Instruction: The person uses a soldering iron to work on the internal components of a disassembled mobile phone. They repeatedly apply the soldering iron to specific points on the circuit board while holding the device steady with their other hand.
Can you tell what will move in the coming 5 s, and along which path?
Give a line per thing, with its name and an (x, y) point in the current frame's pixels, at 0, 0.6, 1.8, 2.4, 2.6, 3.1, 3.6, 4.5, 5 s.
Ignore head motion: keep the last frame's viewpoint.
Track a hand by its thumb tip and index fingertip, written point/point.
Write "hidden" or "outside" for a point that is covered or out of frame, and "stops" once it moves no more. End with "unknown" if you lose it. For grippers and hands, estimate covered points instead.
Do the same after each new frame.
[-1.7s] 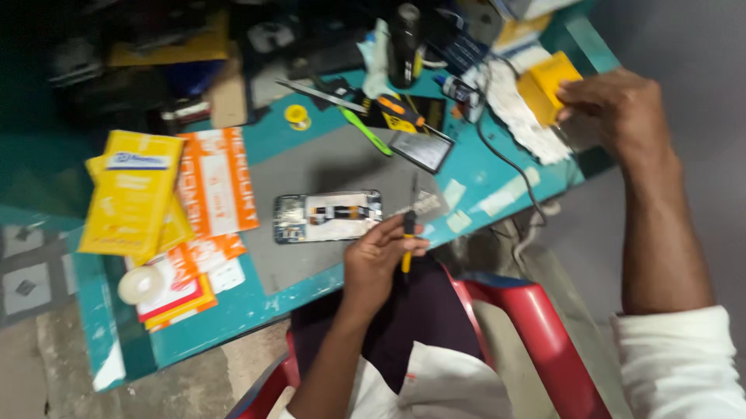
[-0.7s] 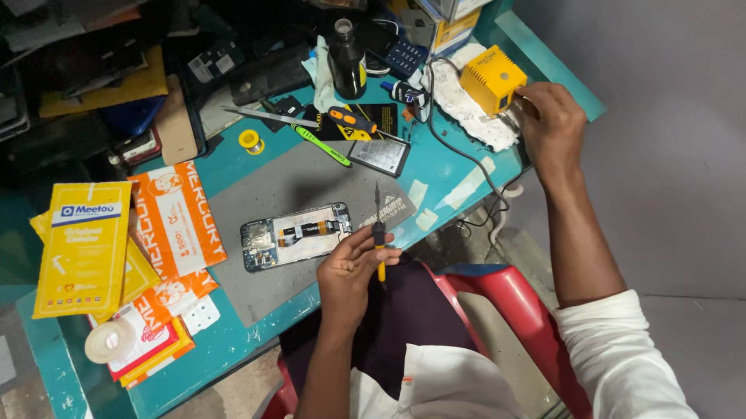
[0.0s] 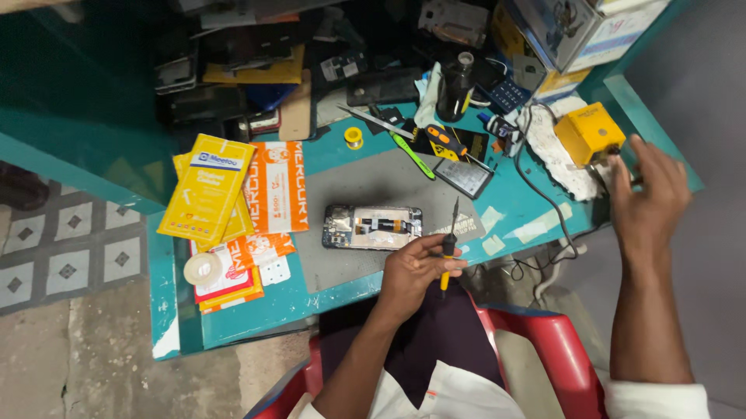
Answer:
yellow-handled soldering iron: (449, 247) (495, 239) (617, 155) (616, 158) (618, 160) (622, 160) (612, 149) (608, 152) (601, 156)
left hand: (450, 262)/(448, 236) (503, 256)/(494, 235) (351, 236)/(349, 230) (350, 237)/(347, 230) (349, 236)/(346, 230) (349, 235)/(346, 228) (350, 237)/(347, 231) stops
right hand: (619, 170)/(628, 153) (500, 265)/(513, 245) (623, 170)/(626, 165) (623, 179)/(623, 170) (626, 180)/(625, 171) (629, 181)/(626, 176) (621, 168)/(621, 159) (627, 175)/(616, 164) (613, 172)/(608, 173)

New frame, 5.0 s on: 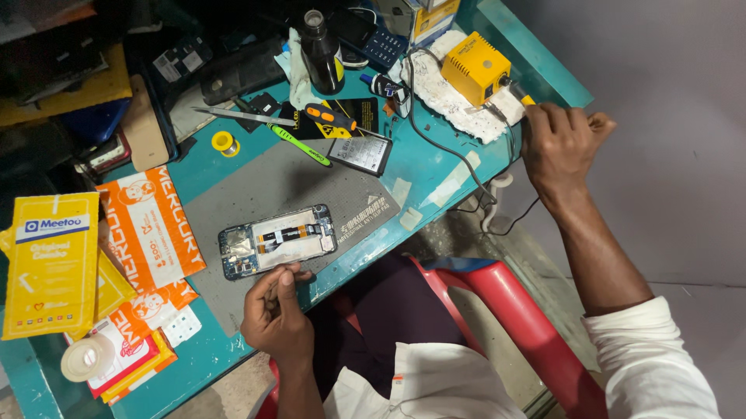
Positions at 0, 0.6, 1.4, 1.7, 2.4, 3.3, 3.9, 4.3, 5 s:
disassembled smartphone: (277, 241) (277, 241) (294, 241) (285, 227) (287, 226) (294, 234) (286, 229) stops
left hand: (287, 276)/(283, 270) (287, 280)/(282, 273) (281, 280)/(261, 257) (310, 261)/(294, 232) (314, 253)/(298, 231) (317, 259)/(302, 236) (312, 255)/(297, 230) stops
right hand: (541, 113)/(537, 116) (547, 129)/(540, 124) (359, 252)/(340, 192) (356, 242)/(341, 196) (355, 251)/(348, 210) (369, 264)/(351, 214) (356, 252)/(345, 206) (362, 254)/(354, 210) (355, 254)/(345, 211)

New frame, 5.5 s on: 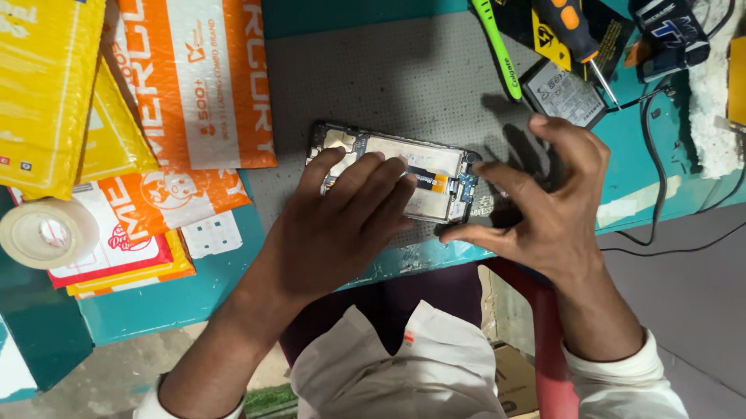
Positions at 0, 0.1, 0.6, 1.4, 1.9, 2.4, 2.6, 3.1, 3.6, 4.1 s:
left hand: (411, 229)/(407, 181) (411, 230)/(406, 182) (411, 228)/(406, 181) (400, 234)/(367, 142) (385, 229)/(360, 136) (385, 223)/(362, 139) (386, 224)/(362, 132) (388, 219)/(361, 129) stops
right hand: (448, 241)/(486, 173) (445, 242)/(488, 168) (441, 241)/(482, 160) (449, 240)/(488, 176) (439, 263)/(464, 200) (444, 261)/(451, 214) (444, 263)/(443, 209) (397, 256)/(392, 169) (388, 232)/(391, 149) (395, 224)/(393, 142)

